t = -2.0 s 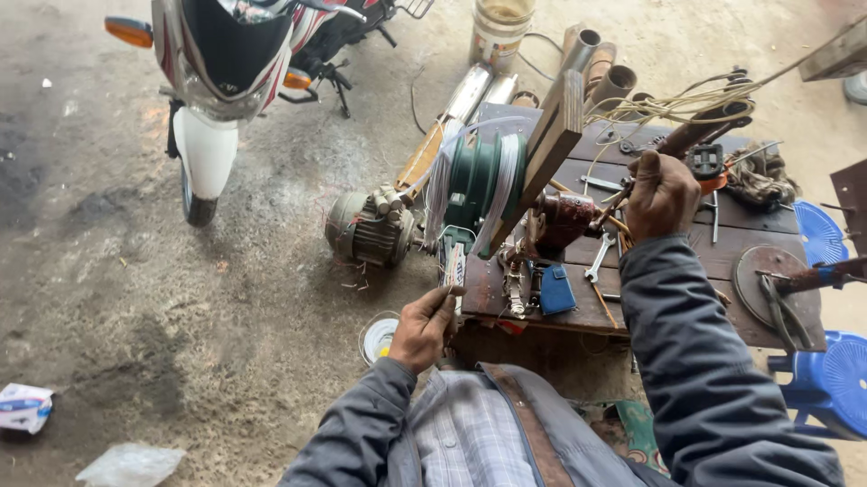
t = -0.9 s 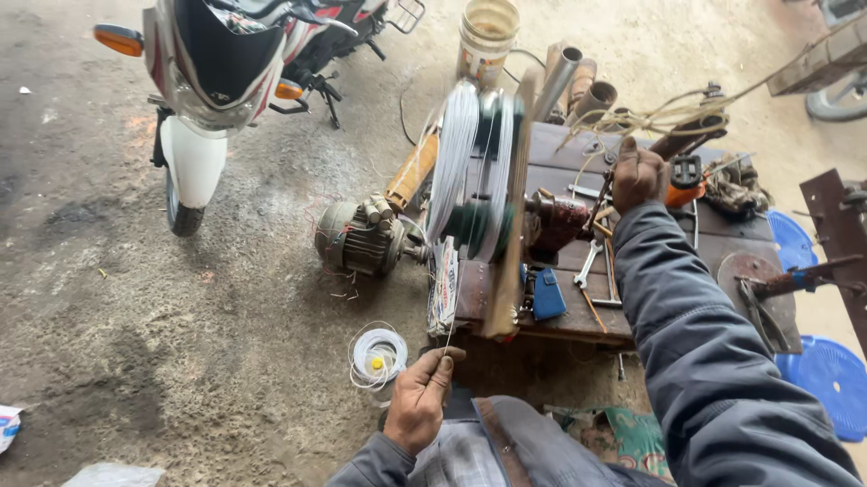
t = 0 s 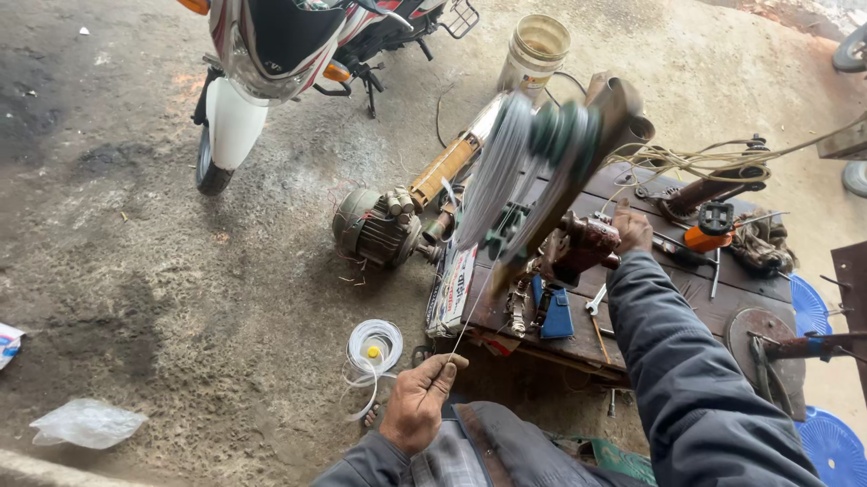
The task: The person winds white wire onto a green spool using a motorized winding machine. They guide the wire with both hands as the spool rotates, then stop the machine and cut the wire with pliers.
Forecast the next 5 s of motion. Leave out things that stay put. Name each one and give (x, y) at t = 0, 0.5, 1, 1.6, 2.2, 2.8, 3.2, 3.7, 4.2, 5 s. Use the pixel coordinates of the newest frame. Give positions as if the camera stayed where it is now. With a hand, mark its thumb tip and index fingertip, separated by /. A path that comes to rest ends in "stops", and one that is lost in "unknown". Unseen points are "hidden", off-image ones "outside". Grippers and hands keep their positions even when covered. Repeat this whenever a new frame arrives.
green spool on wooden arm: (531, 176) (530, 170) (528, 170) (541, 172) (541, 168) (532, 165) (513, 215) (518, 193) (523, 178) (522, 178)
metal crank handle: (616, 230) (609, 260) (593, 270) (603, 284) (640, 265) (640, 220) (624, 217) (612, 254) (600, 277) (644, 253)
right hand: (617, 176)/(603, 210) (584, 240)/(580, 248) (585, 256)/(577, 283) (610, 290)/(595, 312) (674, 241)/(667, 289) (684, 154)/(664, 201) (626, 159)/(622, 194) (579, 256)/(581, 245) (599, 276)/(584, 298) (688, 221)/(683, 266)

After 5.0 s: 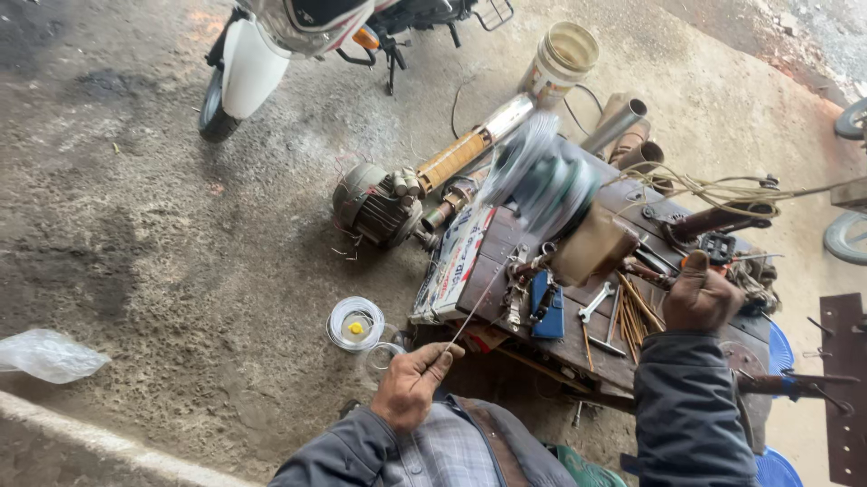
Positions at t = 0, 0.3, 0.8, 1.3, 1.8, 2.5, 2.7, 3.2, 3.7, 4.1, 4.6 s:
green spool on wooden arm: (545, 183) (552, 179) (540, 183) (546, 178) (560, 163) (531, 208) (551, 177) (547, 168) (555, 164) (525, 206) (540, 177)
metal crank handle: (650, 275) (656, 250) (644, 231) (619, 271) (599, 288) (634, 288) (650, 273) (653, 240) (641, 237) (620, 267) (601, 283)
right hand: (700, 251)/(685, 293) (720, 216)/(686, 240) (676, 178)/(651, 215) (588, 237)/(593, 240) (595, 281)/(583, 299) (668, 278)/(651, 311) (698, 249)/(675, 288) (717, 190)/(685, 225) (647, 191)/(640, 212) (593, 243)/(600, 244) (596, 287)/(584, 305)

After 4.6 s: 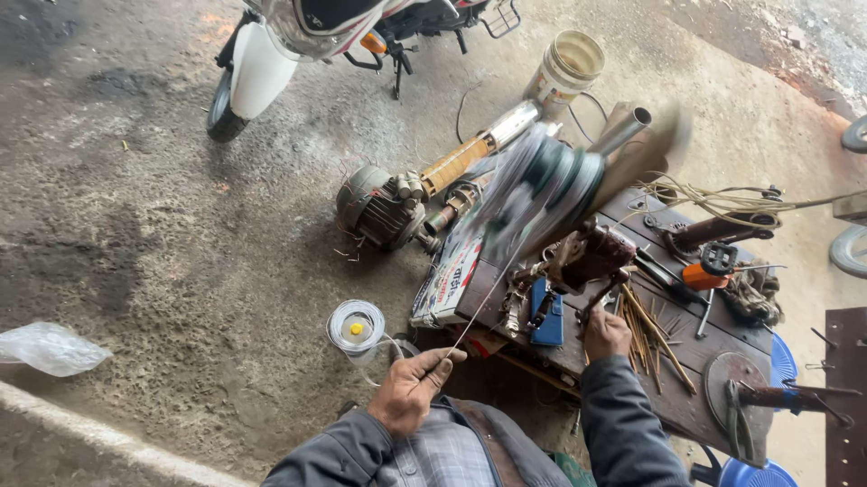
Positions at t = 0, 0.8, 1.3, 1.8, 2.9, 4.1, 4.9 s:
green spool on wooden arm: (542, 189) (541, 182) (571, 164) (568, 191) (536, 213) (557, 165) (528, 222)
metal crank handle: (600, 295) (645, 289) (656, 253) (646, 249) (600, 300) (655, 270) (661, 259)
left hand: (449, 364)/(465, 358) (449, 362)/(463, 357) (446, 361)/(461, 355) (447, 357)/(461, 351) (446, 358)/(462, 354) (446, 353)/(462, 347) (432, 362)/(441, 360)
right hand: (595, 299)/(583, 317) (686, 270)/(669, 318) (722, 209)/(684, 230) (669, 187)/(662, 220) (601, 297)/(588, 315) (719, 237)/(723, 234) (727, 215)/(707, 218)

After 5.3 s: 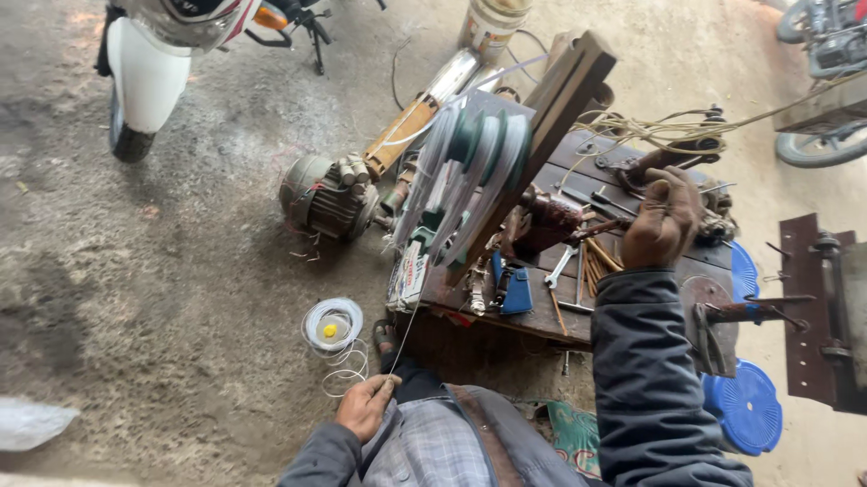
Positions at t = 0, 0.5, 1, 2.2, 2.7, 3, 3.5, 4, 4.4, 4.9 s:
green spool on wooden arm: (467, 183) (474, 179) (477, 210) (496, 137) (493, 145) (492, 150) (490, 158) (470, 185) (473, 193) (473, 192)
metal crank handle: (603, 227) (601, 226) (608, 225) (601, 189) (600, 190) (599, 191) (597, 192) (592, 189) (592, 181) (584, 195)
white wire: (393, 369) (369, 352) (389, 337) (406, 320) (438, 301) (427, 327) (396, 344) (388, 343) (394, 336) (392, 316)
left hand: (390, 383)/(397, 382) (366, 368)/(376, 368) (382, 351)/(393, 348) (404, 335)/(425, 336) (439, 315)/(450, 314) (425, 340)/(437, 339) (395, 360)/(410, 365) (385, 359)/(402, 366) (392, 349)/(412, 354) (393, 328)/(412, 332)
right hand: (662, 178)/(652, 174) (666, 178)/(649, 176) (671, 182)/(654, 174) (645, 122)/(615, 148) unknown

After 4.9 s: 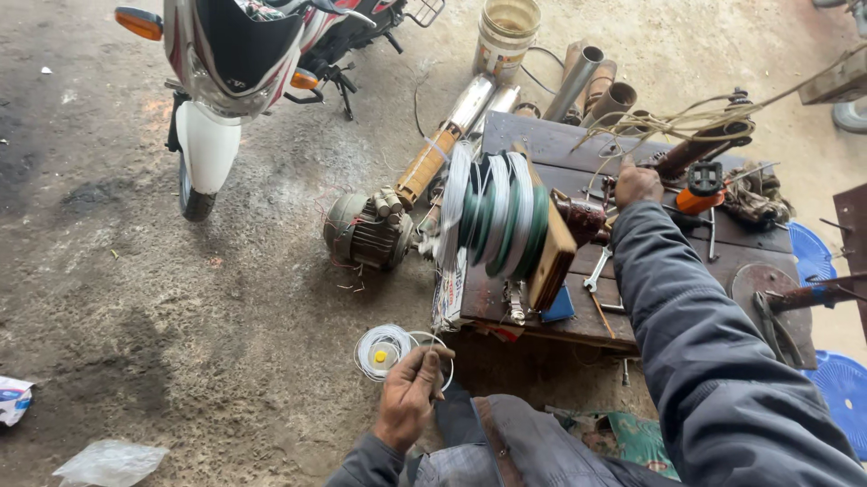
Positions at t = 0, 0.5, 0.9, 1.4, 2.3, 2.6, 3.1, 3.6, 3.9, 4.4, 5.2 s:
green spool on wooden arm: (499, 214) (487, 179) (506, 157) (510, 151) (500, 165) (504, 153) (496, 199) (513, 153) (510, 152) (527, 168) (499, 199)
metal crank handle: (610, 203) (603, 213) (602, 233) (600, 231) (595, 261) (608, 259) (627, 236) (630, 203) (625, 187) (613, 226) (591, 255)
right hand: (626, 133)/(616, 165) (613, 144)/(605, 173) (579, 176)/(587, 185) (569, 225)/(571, 226) (602, 262)/(587, 286) (625, 261)/(615, 292) (669, 202)/(658, 247) (679, 136)/(658, 161) (659, 112)/(649, 149) (584, 173)/(595, 180) (589, 251)/(581, 278)

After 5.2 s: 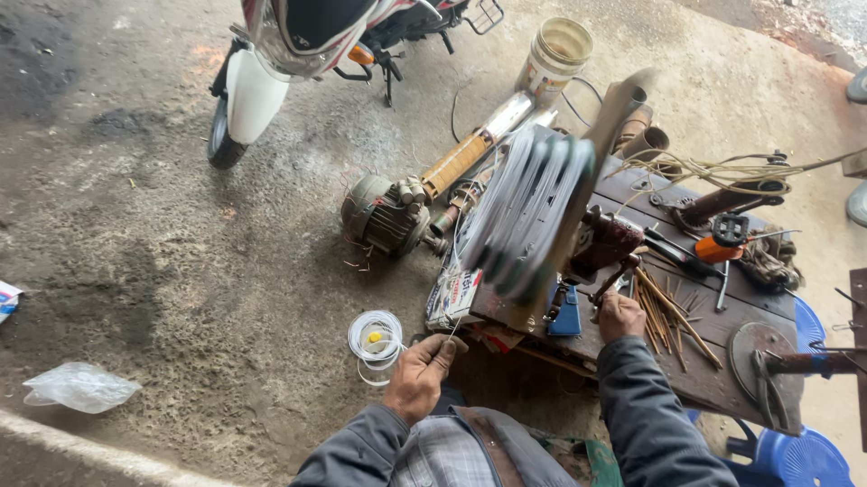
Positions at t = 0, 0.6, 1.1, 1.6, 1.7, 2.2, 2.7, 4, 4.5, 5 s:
green spool on wooden arm: (531, 210) (564, 165) (533, 207) (550, 184) (546, 208) (532, 219) (540, 187) (554, 169) (568, 166) (574, 182)
metal crank handle: (610, 281) (641, 281) (661, 250) (655, 221) (651, 228) (630, 262) (608, 276) (663, 245) (655, 227) (634, 266)
right hand: (609, 277)/(594, 302) (669, 279)/(660, 323) (718, 217)/(701, 252) (699, 158)/(680, 199) (686, 160)/(671, 196) (605, 223)/(611, 224) (606, 275)/(596, 295) (727, 197)/(701, 233) (685, 165)/(672, 209) (598, 231)/(610, 235)

